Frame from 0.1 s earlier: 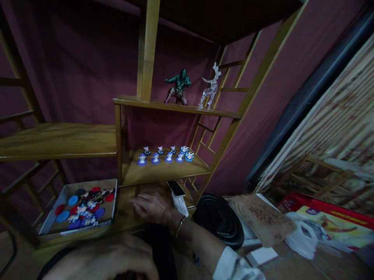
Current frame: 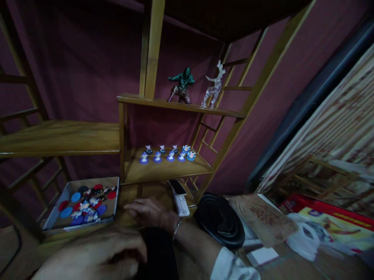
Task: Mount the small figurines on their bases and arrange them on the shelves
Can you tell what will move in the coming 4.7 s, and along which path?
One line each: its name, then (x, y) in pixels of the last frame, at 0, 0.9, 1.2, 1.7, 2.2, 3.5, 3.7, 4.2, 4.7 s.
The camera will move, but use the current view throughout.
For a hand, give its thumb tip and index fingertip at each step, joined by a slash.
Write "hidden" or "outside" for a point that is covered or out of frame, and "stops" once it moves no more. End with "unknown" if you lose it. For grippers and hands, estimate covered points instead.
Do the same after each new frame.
left hand: (132, 264)/(141, 265) (89, 220)/(93, 220) (88, 214)/(91, 214) (83, 211)/(86, 212) (83, 205)/(85, 202) (81, 203)/(80, 202) (82, 202)/(80, 202) (79, 203)/(76, 201) (75, 203)/(73, 201)
right hand: (132, 213)/(123, 211) (102, 218)/(96, 219) (102, 216)/(95, 217) (100, 211)/(96, 210) (97, 204)/(93, 198) (95, 203)/(93, 198) (95, 204)/(93, 200) (99, 201)/(96, 201) (96, 199)/(91, 197)

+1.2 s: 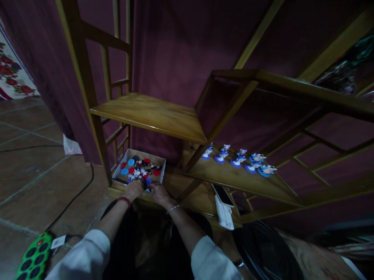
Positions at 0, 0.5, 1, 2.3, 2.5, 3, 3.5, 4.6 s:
left hand: (143, 184)/(144, 184) (138, 179)/(139, 180) (139, 174)/(140, 172) (139, 172)/(138, 171) (139, 171)/(138, 171) (137, 171)/(136, 169) stops
right hand: (153, 191)/(148, 189) (151, 186)/(147, 183) (147, 177)/(145, 171) (146, 175)/(144, 170) (146, 176)/(144, 172) (148, 175)/(146, 174) (148, 173)/(144, 169) (148, 174)/(145, 171)

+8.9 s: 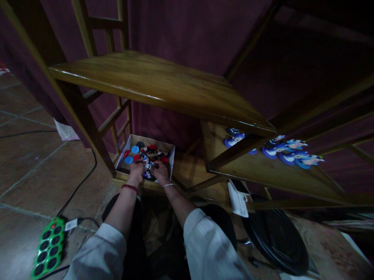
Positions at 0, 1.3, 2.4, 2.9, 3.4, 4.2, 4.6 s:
left hand: (146, 162)/(144, 160) (146, 164)/(144, 160) (149, 164)/(148, 159) (144, 162)/(142, 160) (144, 161)/(142, 160) (153, 166)/(156, 164) (153, 171)/(153, 170)
right hand: (153, 166)/(153, 163) (154, 165)/(154, 164) (154, 165)/(154, 162) (156, 166)/(155, 163) (147, 172)/(146, 169) (159, 165)/(161, 162) (161, 168)/(162, 161)

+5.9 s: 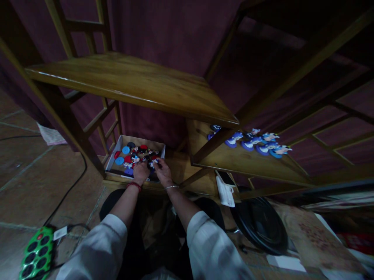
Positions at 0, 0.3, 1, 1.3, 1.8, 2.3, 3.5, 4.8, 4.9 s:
small white and purple figurine: (155, 162) (156, 161) (156, 165) (157, 167) (157, 171) (160, 174) (176, 184) (189, 191) (187, 191)
round purple base: hidden hidden (149, 163) (149, 166) (149, 171) (151, 177) (165, 190) (177, 197) (177, 197)
left hand: (146, 168)/(147, 165) (146, 165)/(147, 163) (149, 164)/(148, 162) (148, 168)/(148, 165) (147, 173)/(146, 168) (151, 179)/(151, 171) (166, 191)/(164, 182) (176, 195)/(173, 189) (174, 195)/(171, 191)
right hand: (154, 163)/(155, 159) (156, 162)/(157, 158) (157, 164)/(159, 161) (158, 166)/(159, 164) (158, 171)/(160, 167) (162, 176)/(164, 169) (179, 188)/(181, 176) (192, 196)/(192, 184) (190, 196)/(191, 183)

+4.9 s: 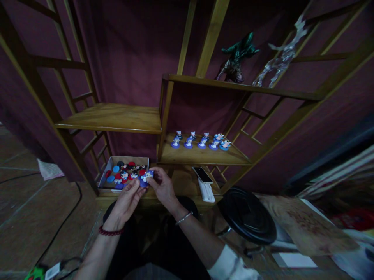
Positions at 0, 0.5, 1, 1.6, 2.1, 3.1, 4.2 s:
right hand: (148, 178)/(150, 171) (147, 180)/(148, 172) (145, 180)/(148, 173) (145, 180)/(148, 172) (144, 181)/(146, 173) (144, 186)/(144, 175) (144, 182)/(143, 174)

